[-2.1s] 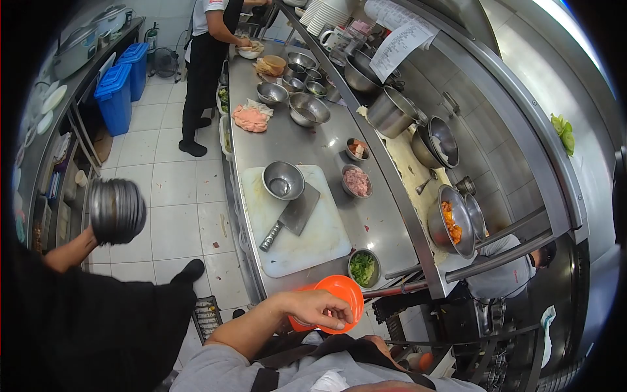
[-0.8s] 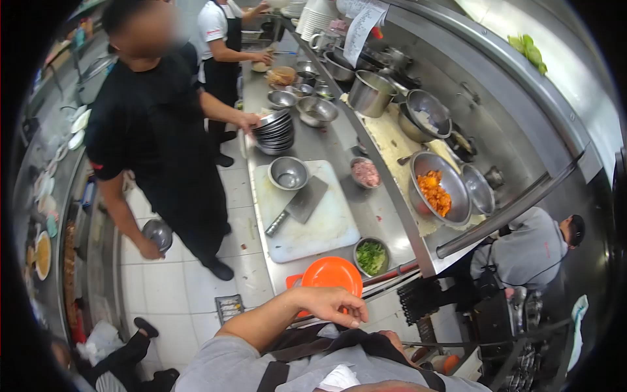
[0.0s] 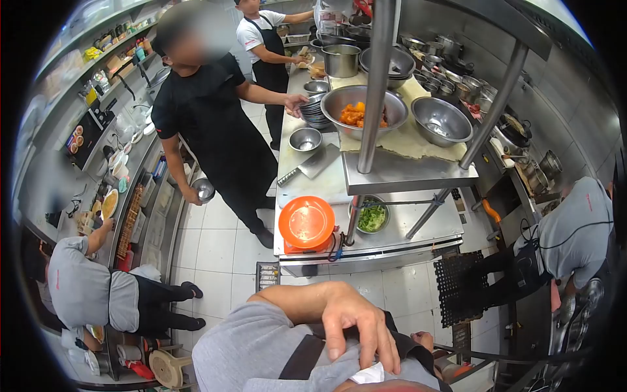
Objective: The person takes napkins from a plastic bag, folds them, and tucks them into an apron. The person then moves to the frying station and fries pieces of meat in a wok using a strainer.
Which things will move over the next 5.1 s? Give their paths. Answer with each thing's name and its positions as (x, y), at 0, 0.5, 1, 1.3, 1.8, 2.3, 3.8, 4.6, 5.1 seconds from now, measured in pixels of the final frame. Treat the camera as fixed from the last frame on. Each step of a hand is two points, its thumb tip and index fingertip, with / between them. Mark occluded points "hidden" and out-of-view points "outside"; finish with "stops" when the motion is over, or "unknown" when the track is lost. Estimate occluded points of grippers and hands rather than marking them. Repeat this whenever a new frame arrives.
left hand: (327, 358)/(363, 371) (427, 305)/(436, 301) (452, 284)/(458, 280) (481, 263)/(479, 266) (501, 264)/(497, 267) (459, 199)/(451, 193) (444, 116)/(441, 115) (475, 99)/(474, 98) (475, 94)/(474, 95)
right hand: (412, 335)/(414, 338) (414, 340)/(416, 342) (437, 330)/(437, 333) (459, 322)/(458, 325) (485, 308)/(484, 311) (487, 237)/(488, 238) (502, 128)/(507, 128) (513, 135)/(516, 133) (516, 129)/(517, 127)

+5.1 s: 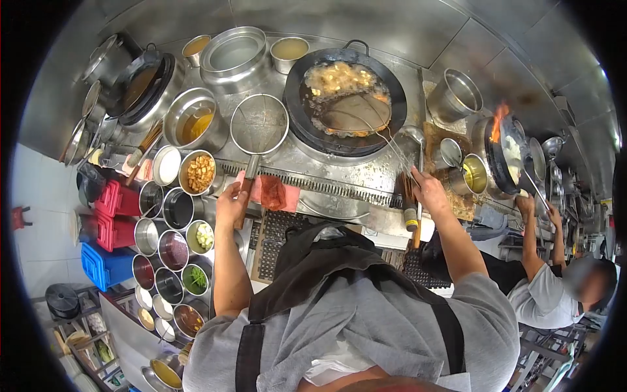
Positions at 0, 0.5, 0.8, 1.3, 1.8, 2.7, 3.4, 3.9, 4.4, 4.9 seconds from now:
wooden-handled wire strainer: (260, 123) (258, 123) (254, 123) (257, 120) (259, 131) (264, 134) (266, 137) (266, 139) (254, 128) (251, 130)
metal-handled mesh skimmer: (357, 115) (386, 61) (359, 64) (327, 84) (325, 89) (351, 109) (335, 102) (279, 91) (387, 84) (341, 79)
small pale fried meat pieces: (339, 77) (339, 77) (338, 84) (309, 102) (309, 108) (271, 142) (272, 144) (273, 144) (260, 136) (255, 138)
golden fried chicken wings: (361, 129) (361, 129) (361, 129) (361, 129) (361, 129) (361, 129) (361, 129) (361, 129) (361, 129) (325, 91)
left hand: (244, 192)/(239, 183) (248, 203)/(245, 203) (249, 204)/(247, 200) (254, 215)/(250, 208) (257, 223)/(254, 216) (259, 227)/(257, 221) (262, 232)/(260, 224) (259, 230)/(256, 223) (250, 215)/(248, 210) (243, 208)/(242, 205)
right hand: (417, 187)/(413, 168) (436, 146)/(435, 135) (390, 132)/(390, 135) (372, 160)/(370, 159) (366, 175)/(362, 171) (428, 189)/(426, 175) (386, 197)/(382, 188) (373, 190)/(369, 175) (400, 160)/(400, 158) (371, 158)/(367, 155)

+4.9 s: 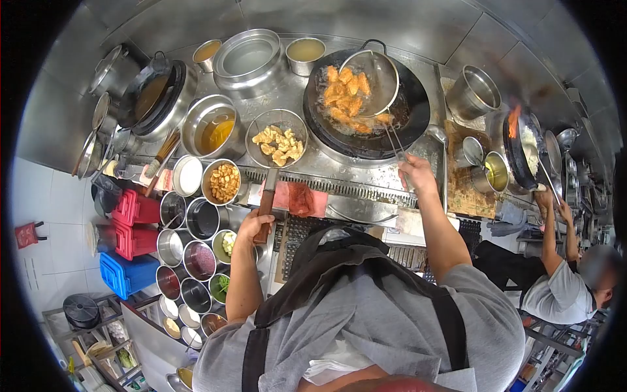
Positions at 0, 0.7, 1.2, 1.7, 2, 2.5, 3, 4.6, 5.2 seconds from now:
wooden-handled wire strainer: (277, 138) (277, 133) (278, 133) (278, 131) (279, 132) (276, 139) (232, 258) outside (225, 221)
metal-handled mesh skimmer: (368, 83) (393, 108) (398, 71) (377, 76) (389, 71) (430, 73) (377, 110) stops
small pale fried meat pieces: (278, 144) (280, 136) (280, 136) (281, 136) (279, 137) (278, 140) (240, 222) outside outside
golden fried chicken wings: (348, 94) (368, 115) stops
left hand: (272, 217)/(270, 214) (266, 221)/(264, 216) (264, 220)/(258, 215) (261, 219)/(257, 214) (268, 215)/(268, 214) (279, 228)/(277, 223) (314, 330)/(305, 320) outside (319, 362)/(313, 357)
right hand: (400, 164)/(396, 160) (447, 209)/(448, 195) (427, 144)/(427, 139) (408, 161)/(409, 152) (424, 161)/(423, 149) (451, 128)/(453, 125) (430, 160)/(429, 145) (299, 370)/(294, 366) (291, 296)/(289, 292)

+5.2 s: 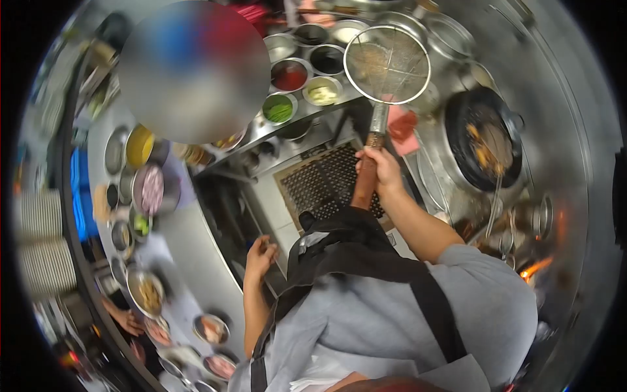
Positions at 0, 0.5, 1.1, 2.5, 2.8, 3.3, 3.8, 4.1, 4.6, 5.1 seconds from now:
wooden-handled wire strainer: (387, 65) (429, 85) stops
metal-handled mesh skimmer: (495, 147) (495, 147) (495, 147) (495, 147) (495, 147) (501, 138) (515, 132) (508, 134) (510, 139) (510, 127)
small steel bowl: (211, 329) (211, 329) (206, 322) (173, 248) (175, 243) (306, 133) (409, 83) (436, 64) (347, 85) (188, 251)
pork belly chunks: (212, 329) (212, 329) (207, 321) (171, 247) (172, 243) (298, 136) (401, 86) (433, 85) (431, 90) (431, 90)
left hand: (275, 246)/(271, 238) (286, 241)/(277, 234) (220, 328)/(218, 334) (185, 258)/(181, 256) (181, 255)/(185, 255) (292, 153)/(289, 147) (393, 84)/(392, 83) (427, 67)/(426, 66) (336, 103)/(334, 104) (206, 245)/(203, 251)
right hand: (368, 148)/(365, 148) (387, 116)/(383, 108) (371, 142)/(370, 135) (366, 193)/(367, 186) (463, 196)/(465, 190) (491, 201)/(501, 189) (498, 198)/(507, 189) (493, 206)/(503, 196) (493, 211)/(499, 205) (494, 197)/(496, 190)

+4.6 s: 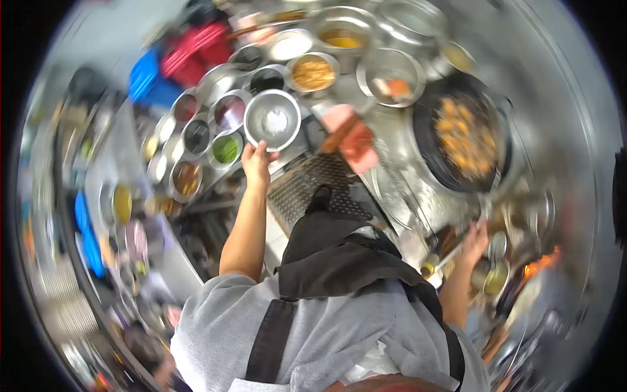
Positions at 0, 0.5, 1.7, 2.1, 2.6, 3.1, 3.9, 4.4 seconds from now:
wooden-handled wire strainer: (391, 77) (391, 77) (384, 77) (391, 84) (385, 96) (381, 88) (379, 86) (381, 92)
metal-handled mesh skimmer: (493, 137) (492, 121) (416, 87) (403, 77) (404, 69) (411, 59) (516, 162) (485, 138)
small steel bowl: (272, 121) (169, 300) hidden hidden hidden hidden hidden hidden
pork belly chunks: (393, 88) (393, 88) (386, 88) (391, 90) (388, 102) (385, 91) (383, 90) (385, 95)
golden fried chicken wings: (464, 137) (464, 137) (464, 137) (464, 137) (464, 137) (464, 137) (464, 137) (456, 120)
left hand: (265, 142)/(265, 143) (190, 280)/(190, 284) (340, 127)/(340, 124) (342, 134)/(344, 132) (340, 139)/(343, 138) (333, 135)/(334, 136) (323, 145)/(327, 142) (327, 149)/(329, 145)
right hand: (474, 226)/(482, 218) (474, 211)/(477, 200) (431, 198)/(433, 189) (422, 184)/(425, 175) (422, 180)/(425, 168) (429, 175)/(433, 165) (482, 220)/(483, 216) (454, 199)/(453, 195)

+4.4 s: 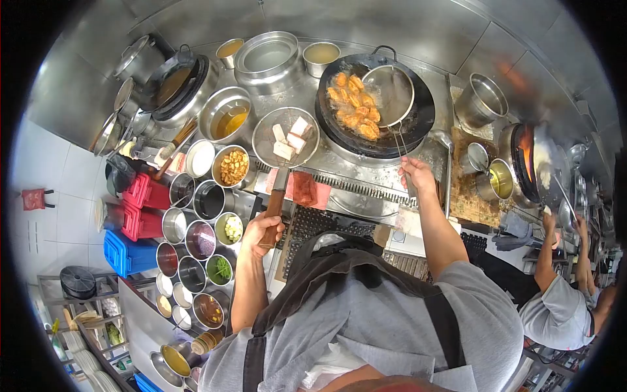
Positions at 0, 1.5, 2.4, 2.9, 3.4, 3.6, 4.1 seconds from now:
wooden-handled wire strainer: (286, 138) (287, 133) (281, 149) (276, 140) (311, 78) (345, 74) (363, 74)
metal-handled mesh skimmer: (385, 96) (405, 75) (388, 86) (378, 92) (384, 108) stops
pork belly chunks: (290, 138) (294, 133) (282, 153) (274, 142) (317, 82) (349, 78) (368, 86)
golden fried chicken wings: (355, 105) (382, 118) stops
left hand: (278, 218)/(278, 213) (283, 215)/(283, 210) (295, 222)/(297, 218) (281, 227)/(280, 230) (283, 155)/(283, 151) (311, 126)/(309, 127) (326, 119)/(320, 119)
right hand: (403, 163)/(401, 161) (418, 135)/(415, 133) (455, 137)/(454, 132) (435, 148)/(434, 134) (448, 172)/(445, 155) (452, 173)/(448, 157) (453, 170)/(449, 153)

